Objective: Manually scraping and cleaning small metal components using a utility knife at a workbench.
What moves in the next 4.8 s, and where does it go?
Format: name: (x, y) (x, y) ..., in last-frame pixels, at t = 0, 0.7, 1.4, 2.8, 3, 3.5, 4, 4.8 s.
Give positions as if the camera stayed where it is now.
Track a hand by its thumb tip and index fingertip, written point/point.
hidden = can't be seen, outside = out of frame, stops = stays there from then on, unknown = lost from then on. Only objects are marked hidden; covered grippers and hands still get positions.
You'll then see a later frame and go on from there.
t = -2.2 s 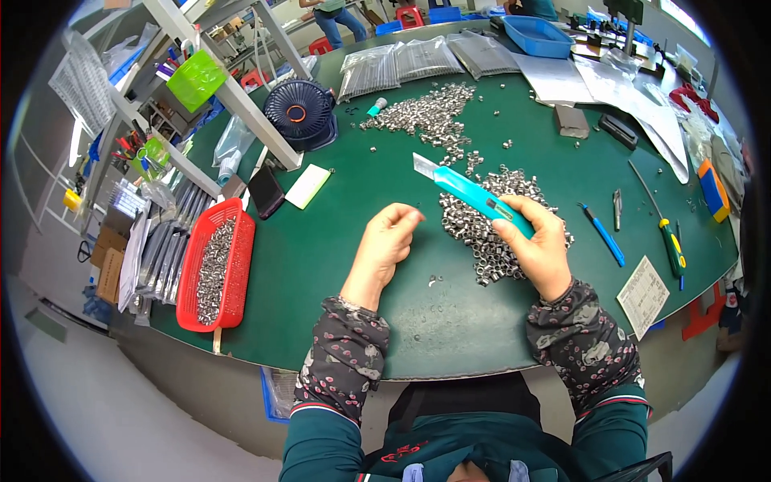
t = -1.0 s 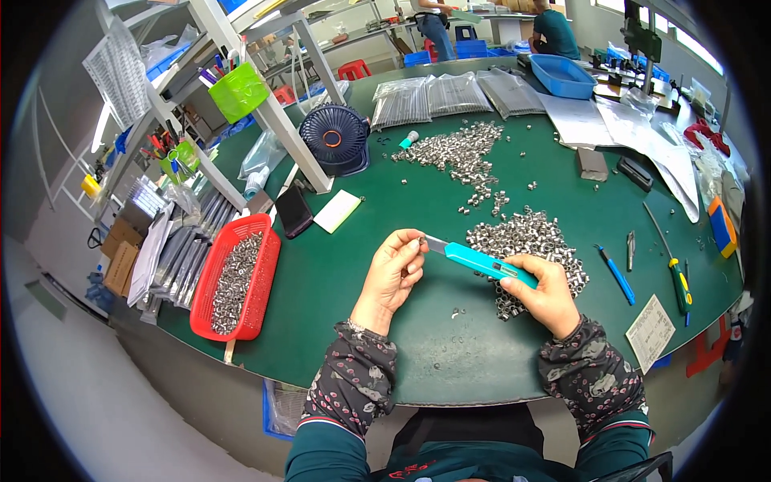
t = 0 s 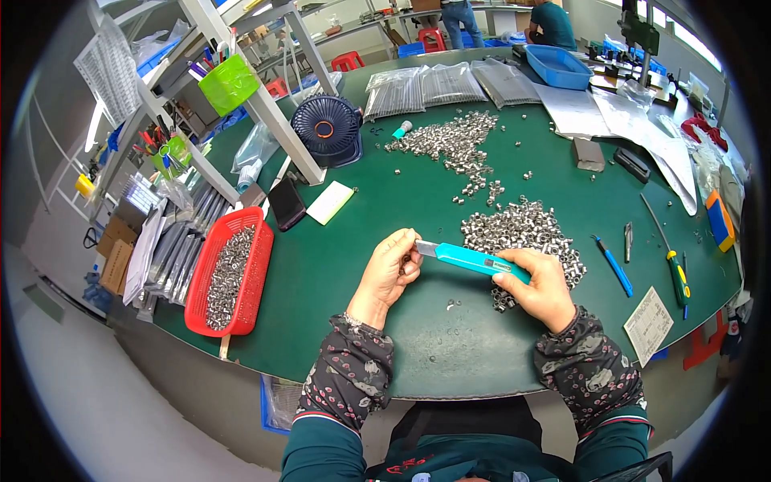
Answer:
teal utility knife: (475, 260) (478, 254) (475, 263) (475, 257) (475, 259) (474, 263) (489, 238) (477, 255)
left hand: (408, 232)/(416, 245) (404, 228)/(413, 225) (409, 232)/(415, 242) (403, 228)/(413, 229) (404, 228)/(415, 230) (409, 229)/(419, 241) (405, 226)/(417, 247) (398, 229)/(413, 240)
right hand: (496, 280)/(500, 259) (498, 276)/(502, 256) (496, 282)/(497, 264) (498, 279)/(501, 259) (496, 280)/(500, 259) (498, 281)/(503, 259) (511, 263)/(517, 243) (498, 277)/(502, 257)

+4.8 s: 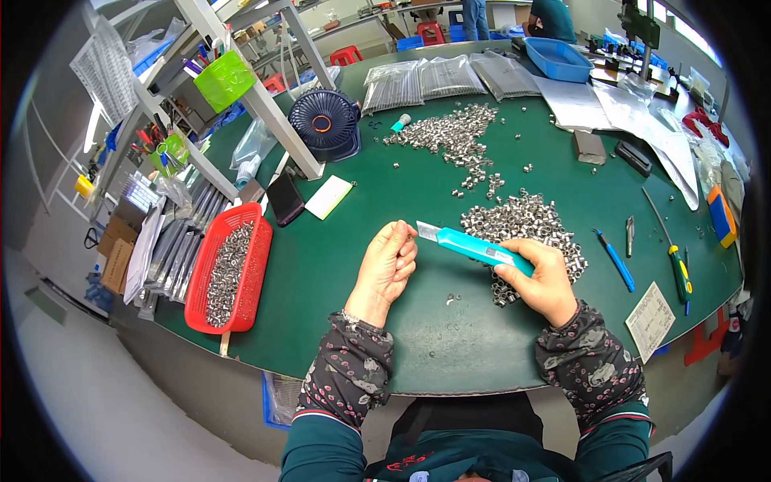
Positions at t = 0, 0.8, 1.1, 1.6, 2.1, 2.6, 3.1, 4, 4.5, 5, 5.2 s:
teal utility knife: (477, 248) (475, 258) (474, 258) (473, 263) (476, 261) (479, 255) (474, 255) (476, 240) (498, 221) (490, 229) (481, 241)
small metal component: (410, 231) (412, 238) (412, 240) (410, 254) (417, 263) (408, 240) (413, 237) (391, 227) hidden hidden hidden
small metal component: hidden hidden hidden hidden hidden hidden hidden hidden (468, 252) (440, 235) (409, 228)
left hand: (397, 222)/(412, 234) (404, 222)/(414, 238) (404, 220)/(412, 243) (411, 227)/(408, 254) (426, 244)/(407, 263) (405, 221)/(411, 244) (403, 226)/(411, 229) (380, 215)/(389, 224) (467, 258)/(464, 248) (441, 243)/(442, 243) (401, 227)/(403, 222)
right hand: (499, 271)/(502, 250) (496, 277)/(498, 255) (497, 276)/(499, 255) (499, 278)/(499, 256) (511, 272)/(512, 250) (507, 273)/(512, 249) (497, 273)/(500, 259) (506, 266)/(511, 243) (520, 247)/(529, 223) (513, 253)/(521, 234) (504, 263)/(513, 246)

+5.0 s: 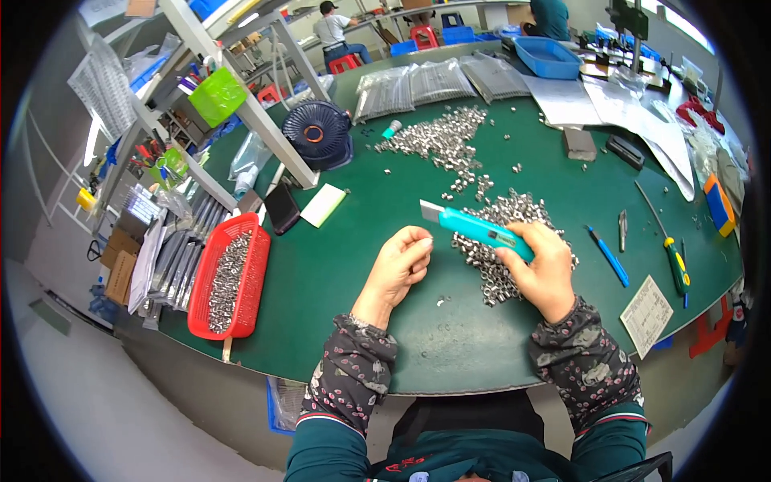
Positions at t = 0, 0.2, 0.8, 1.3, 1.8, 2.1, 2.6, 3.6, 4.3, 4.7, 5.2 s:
teal utility knife: (478, 229) (470, 242) (463, 253) (464, 253) (463, 255) (463, 257) (461, 261) (461, 256) (463, 253) (465, 248) (465, 239)
small metal component: (430, 237) (399, 231) (403, 235) (404, 238) (403, 241) (402, 243) (399, 252) (407, 261) (404, 236) (405, 237) (385, 223)
left hand: (432, 245)/(433, 245) (391, 230)/(393, 226) (392, 231)/(401, 229) (395, 229)/(404, 236) (396, 228)/(402, 240) (395, 227)/(402, 242) (398, 230)/(395, 257) (409, 241)/(399, 262) (392, 232)/(400, 228) (395, 229)/(406, 234) (373, 219)/(391, 224)
right hand: (502, 252)/(509, 233) (494, 262)/(502, 245) (486, 271)/(488, 258) (489, 269)/(493, 252) (489, 271)/(493, 253) (487, 273)/(492, 254) (488, 275)/(491, 256) (500, 265)/(502, 241) (486, 271)/(491, 255) (491, 266)/(500, 245) (497, 265)/(500, 238)

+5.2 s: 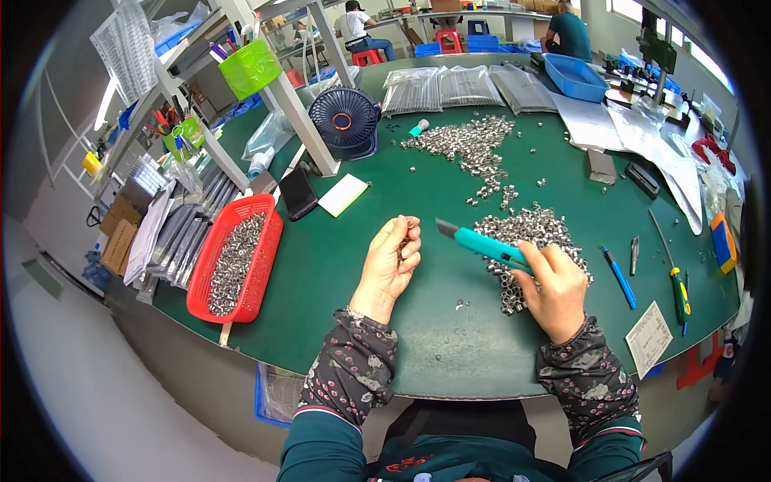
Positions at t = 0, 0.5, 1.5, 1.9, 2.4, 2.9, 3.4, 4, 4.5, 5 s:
teal utility knife: (489, 247) (487, 256) (493, 249) (488, 255) (487, 260) (508, 228) (508, 224) (491, 250) (481, 263) (483, 264)
small metal component: (408, 223) (416, 226) (420, 234) (419, 228) (427, 239) hidden hidden hidden hidden hidden
small metal component: hidden hidden hidden hidden hidden hidden (474, 241) (418, 233) (423, 239) (425, 246)
left hand: (397, 217)/(414, 224) (405, 220)/(417, 221) (409, 222)/(424, 231) (410, 224)/(421, 223) (422, 233)/(432, 235) (464, 242)/(461, 242) (474, 255)/(467, 248) (409, 230)/(416, 227) (411, 230)/(422, 235) (418, 232)/(426, 243)
right hand: (516, 276)/(524, 250) (509, 278)/(518, 262) (514, 273)/(526, 256) (510, 277)/(519, 261) (510, 280)/(518, 263) (528, 258)/(540, 241) (527, 254)/(539, 238) (512, 274)/(521, 258) (503, 283)/(508, 268) (504, 282)/(513, 266)

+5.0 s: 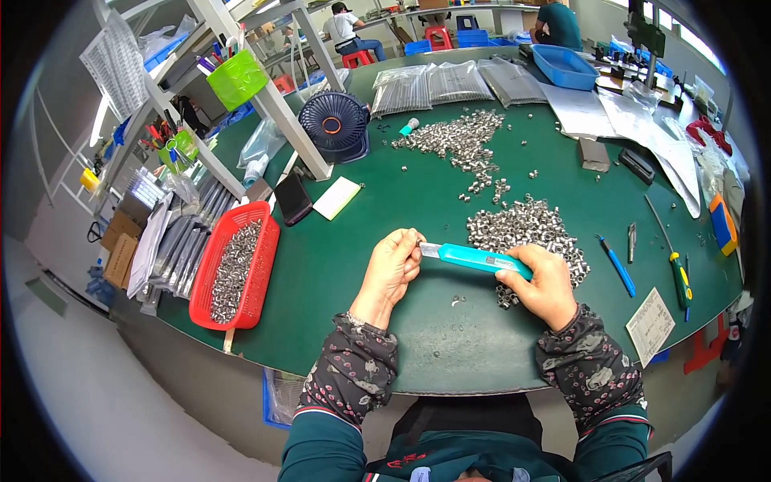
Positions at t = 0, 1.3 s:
small metal component: (419, 243) (401, 230)
left hand: (411, 230)/(420, 241) (392, 222)/(406, 226)

